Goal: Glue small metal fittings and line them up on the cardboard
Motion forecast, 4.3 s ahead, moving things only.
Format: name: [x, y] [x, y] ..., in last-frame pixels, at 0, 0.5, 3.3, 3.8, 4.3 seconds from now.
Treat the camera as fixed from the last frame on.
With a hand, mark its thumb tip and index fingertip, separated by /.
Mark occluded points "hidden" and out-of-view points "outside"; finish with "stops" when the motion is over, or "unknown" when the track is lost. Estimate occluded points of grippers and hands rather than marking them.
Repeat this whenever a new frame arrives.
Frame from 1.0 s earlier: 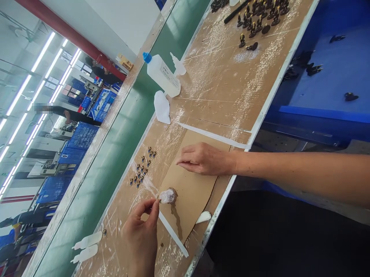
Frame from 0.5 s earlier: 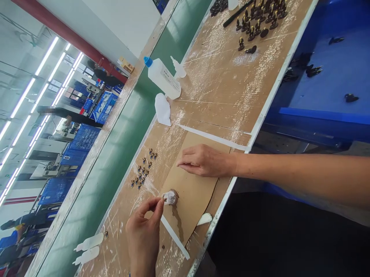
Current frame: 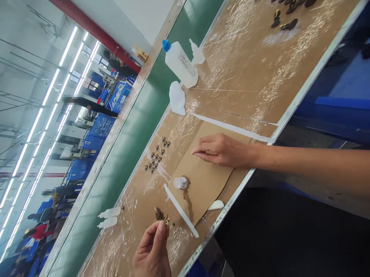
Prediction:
small metal fitting: [166, 221] [169, 241] hidden hidden [173, 227]
left hand: [162, 225]/[158, 224] [167, 242]/[162, 245] unknown
right hand: [198, 154]/[193, 157] [198, 156]/[193, 159] [210, 167]/[211, 167] stops

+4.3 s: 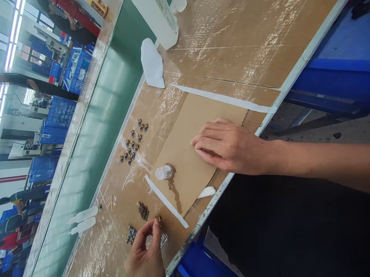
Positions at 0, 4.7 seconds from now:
small metal fitting: [158, 219] [123, 182]
left hand: [157, 220]/[151, 221] [126, 179]/[127, 179]
right hand: [200, 148]/[201, 150] [187, 150]/[181, 151]

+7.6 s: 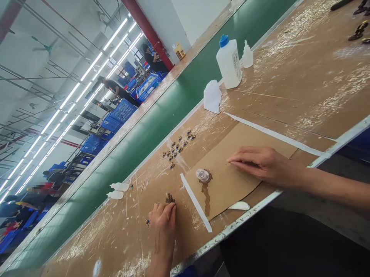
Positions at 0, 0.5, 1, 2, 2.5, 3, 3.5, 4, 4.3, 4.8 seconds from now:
small metal fitting: hidden hidden hidden hidden hidden [156, 210] [176, 195] [196, 170] stops
left hand: [173, 205]/[177, 205] [179, 219]/[185, 213] [179, 226]/[184, 213] [157, 206]/[160, 203] [155, 199]/[152, 196] [154, 207]/[153, 208] [175, 199]/[170, 196] [198, 171]/[190, 171] [199, 168]/[194, 169] [200, 169]/[196, 171]

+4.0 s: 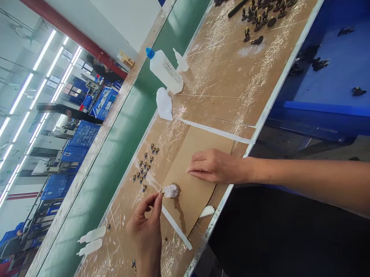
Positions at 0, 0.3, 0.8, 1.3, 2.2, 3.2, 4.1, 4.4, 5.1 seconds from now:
small metal fitting: [162, 192] [165, 188] [164, 192] [166, 189] [165, 188] [163, 245] [165, 244] [159, 254] [148, 269]
left hand: [162, 195]/[157, 195] [163, 190]/[160, 191] [164, 191]/[162, 193] [164, 191]/[163, 193] [165, 191]/[164, 194] [160, 250]/[157, 254] [161, 246]/[155, 250] [155, 254]/[150, 259] [147, 272]/[145, 274]

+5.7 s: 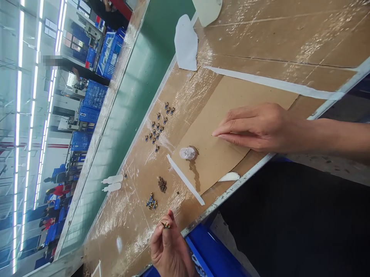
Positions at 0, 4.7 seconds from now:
small metal fitting: [165, 225] [204, 259]
small white-handled knife: [230, 177] [221, 266]
left hand: [166, 228]/[161, 229] [209, 264]/[202, 258]
right hand: [226, 137]/[216, 139] outside

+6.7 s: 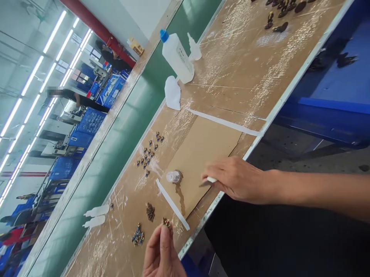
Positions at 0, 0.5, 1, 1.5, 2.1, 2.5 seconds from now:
small metal fitting: [166, 223] [165, 177] stops
small white-handled knife: [210, 180] [201, 155] stops
left hand: [166, 226]/[159, 229] [164, 176]/[160, 180] [168, 172]/[166, 175] stops
right hand: [205, 181]/[205, 183] [200, 155]/[200, 159] stops

